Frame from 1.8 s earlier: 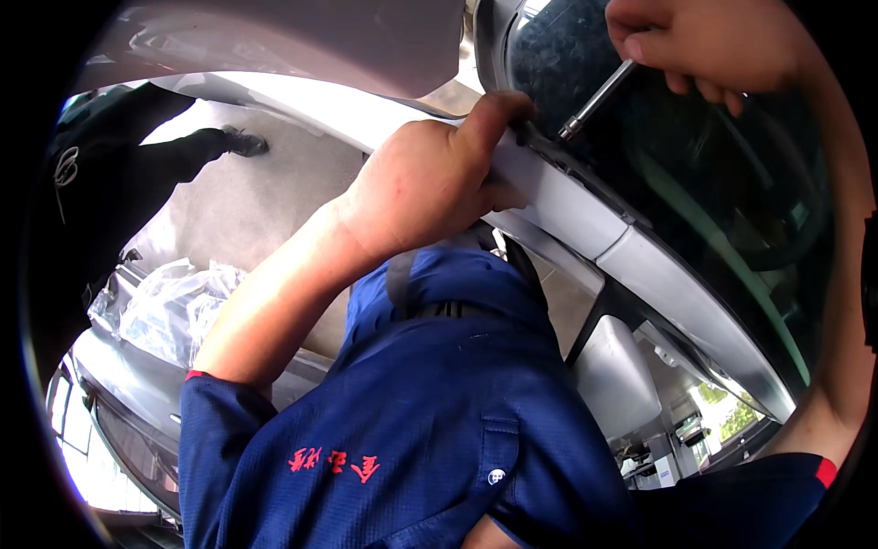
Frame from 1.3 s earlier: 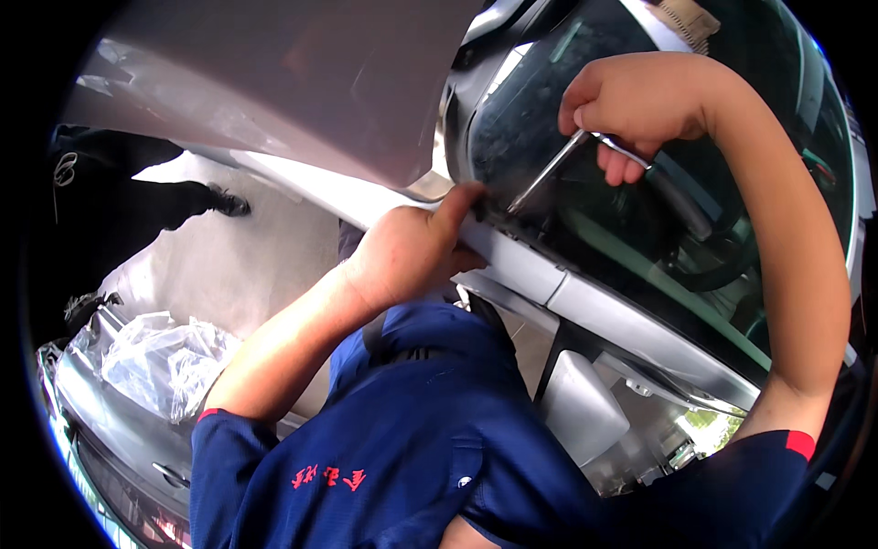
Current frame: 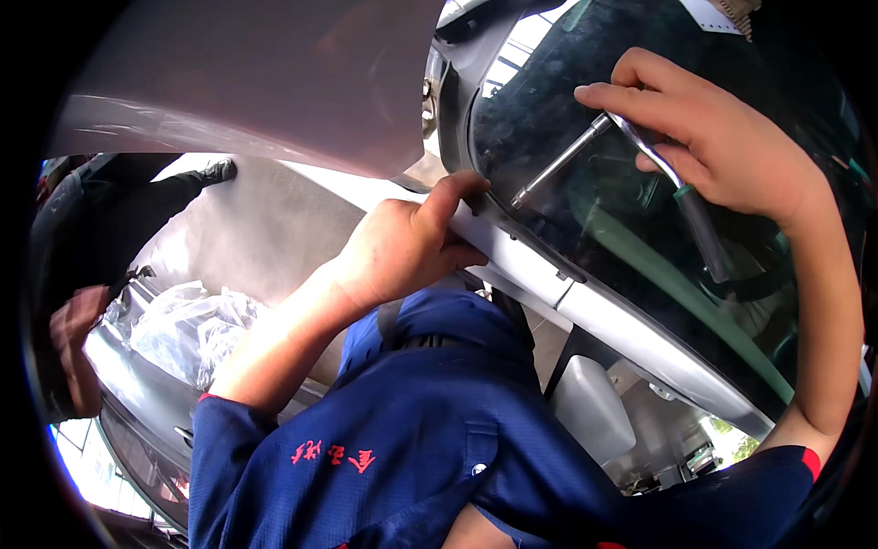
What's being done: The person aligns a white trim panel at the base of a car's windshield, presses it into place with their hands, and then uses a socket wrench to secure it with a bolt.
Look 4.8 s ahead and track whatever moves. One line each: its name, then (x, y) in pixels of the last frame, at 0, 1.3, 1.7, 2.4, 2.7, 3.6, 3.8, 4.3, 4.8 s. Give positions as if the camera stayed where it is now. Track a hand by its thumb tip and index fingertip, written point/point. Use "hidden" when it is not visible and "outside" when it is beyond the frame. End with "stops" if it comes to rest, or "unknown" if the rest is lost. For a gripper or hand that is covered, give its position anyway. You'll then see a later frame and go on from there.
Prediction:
socket ratchet wrench with green-black handle: (621, 125) (571, 79) (573, 73) (581, 71) (586, 93) (582, 76) (568, 66) (556, 62) (572, 73)
right hand: (658, 143)/(587, 96) (576, 95)/(568, 81) (581, 92)/(573, 77) (587, 83)/(573, 72) (581, 97)/(565, 81) (578, 90)/(566, 77) (571, 88)/(561, 75) (567, 82)/(588, 88) (575, 86)/(562, 73)

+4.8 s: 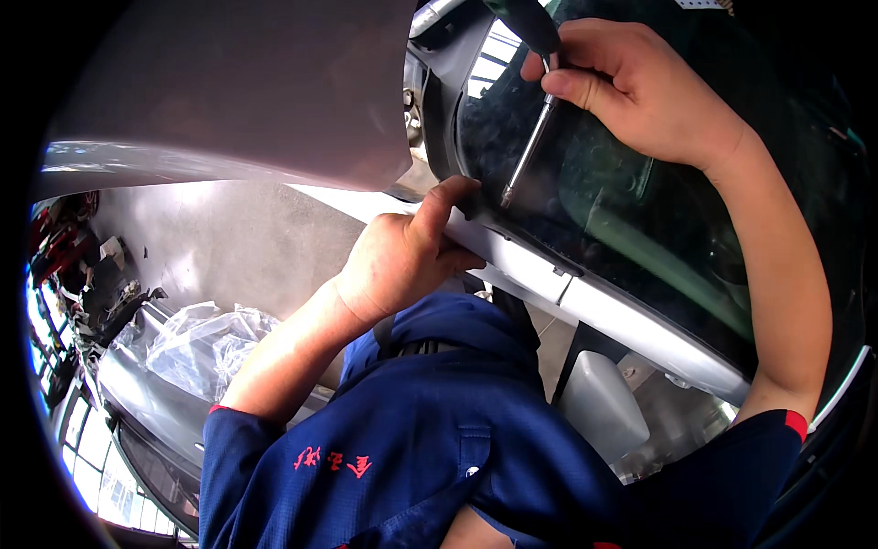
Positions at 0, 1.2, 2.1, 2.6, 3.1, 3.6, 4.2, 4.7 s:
socket ratchet wrench with green-black handle: (551, 69) (512, 54) (562, 77) (577, 82) (599, 104) (593, 105) (518, 68) (612, 137)
left hand: (466, 261)/(465, 179) (470, 256)/(460, 176) (465, 258)/(466, 182) (463, 261)/(466, 182) (466, 263)/(467, 183) (495, 286)/(494, 276) (509, 277)/(505, 271) (513, 282)/(499, 277)
right hand: (555, 81)/(542, 70) (518, 70)/(542, 80) (507, 57)/(565, 77) (533, 66)/(555, 73) (566, 100)/(577, 90) (559, 101)/(581, 98) (486, 65)/(524, 83) (573, 143)/(607, 130)

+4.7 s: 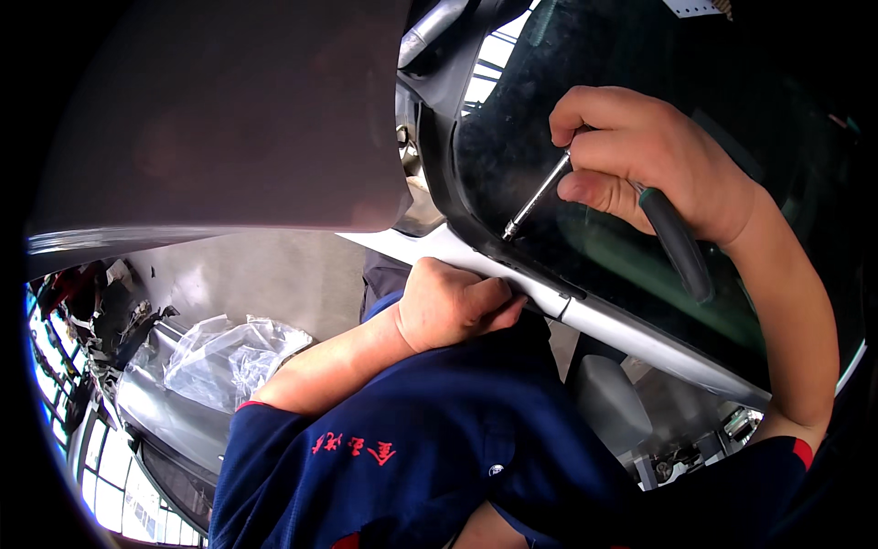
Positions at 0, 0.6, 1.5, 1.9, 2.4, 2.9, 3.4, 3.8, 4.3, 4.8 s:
socket ratchet wrench with green-black handle: (604, 167) (547, 130) (589, 167) (541, 147) (520, 112) (549, 147) (572, 151) (679, 146) (445, 365) (317, 375)
left hand: (516, 298)/(503, 295) (514, 303)/(504, 297) (508, 308)/(495, 304) (511, 304)/(498, 300) (513, 296)/(498, 293) (512, 299)/(496, 297) (504, 307)/(500, 301) (479, 325)/(482, 314) (355, 298)/(396, 316) (281, 355)/(288, 355)
right hand: (565, 178)/(599, 159) (503, 103)/(571, 121) (525, 134)/(585, 142) (520, 118)/(547, 136) (511, 97)/(527, 106) (547, 160)/(555, 142) (591, 153)/(580, 145) (667, 170)/(658, 155) (440, 371)/(433, 359) (327, 388)/(283, 382)

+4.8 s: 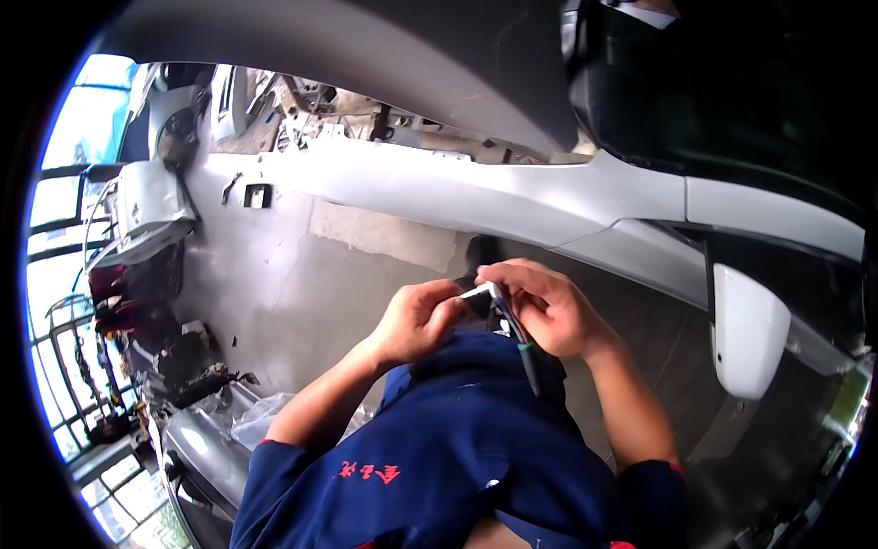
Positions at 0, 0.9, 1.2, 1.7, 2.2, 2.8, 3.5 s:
socket ratchet wrench with green-black handle: (499, 302) (508, 377) (502, 381) (514, 393) (505, 396) (482, 399) (499, 403)
left hand: (452, 301)/(456, 309) (534, 293)/(527, 283) (554, 277)/(547, 263) (563, 274)/(554, 265) (554, 266)/(550, 254) (547, 263)/(543, 251) (570, 266)/(562, 253)
right hand: (516, 303)/(481, 274) (524, 360)/(518, 371) (515, 364)/(512, 375) (525, 379)/(523, 388) (516, 381)/(514, 389) (490, 383)/(490, 392) (507, 387)/(506, 397)

